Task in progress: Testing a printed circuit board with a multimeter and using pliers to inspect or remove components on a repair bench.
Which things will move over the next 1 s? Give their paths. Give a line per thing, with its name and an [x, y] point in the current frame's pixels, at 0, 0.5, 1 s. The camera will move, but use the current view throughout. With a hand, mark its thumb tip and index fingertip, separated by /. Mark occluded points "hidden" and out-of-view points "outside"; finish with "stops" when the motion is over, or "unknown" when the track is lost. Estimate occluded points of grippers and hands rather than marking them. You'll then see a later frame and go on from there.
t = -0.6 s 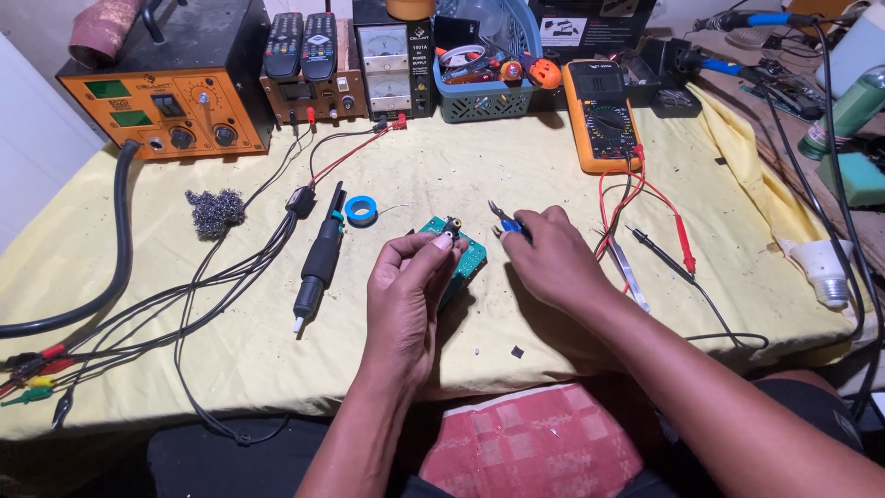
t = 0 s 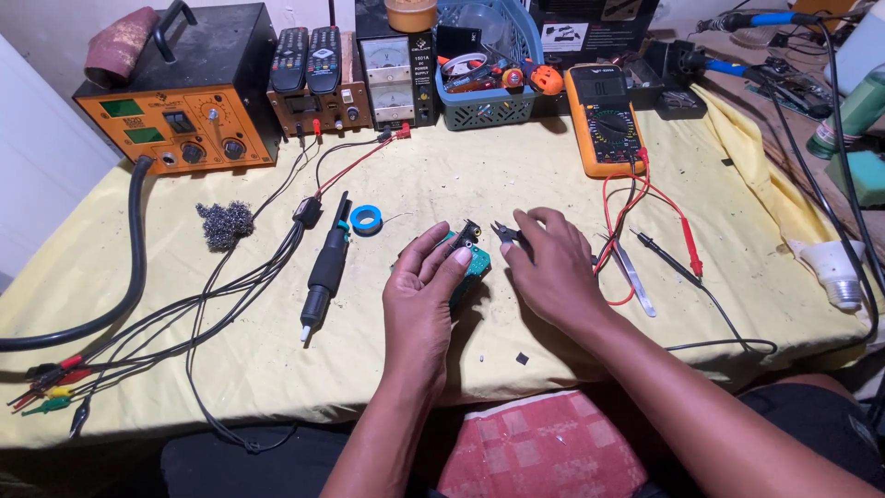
green circuit board: [466, 260] [462, 257] [456, 240]
small black connector with yellow jack: [469, 232] [511, 249] [519, 244]
left hand: [467, 252]/[444, 227] [499, 273]/[464, 229] [481, 257]/[449, 227]
right hand: [507, 245]/[518, 215] [524, 238]/[518, 234] [526, 250]/[525, 224]

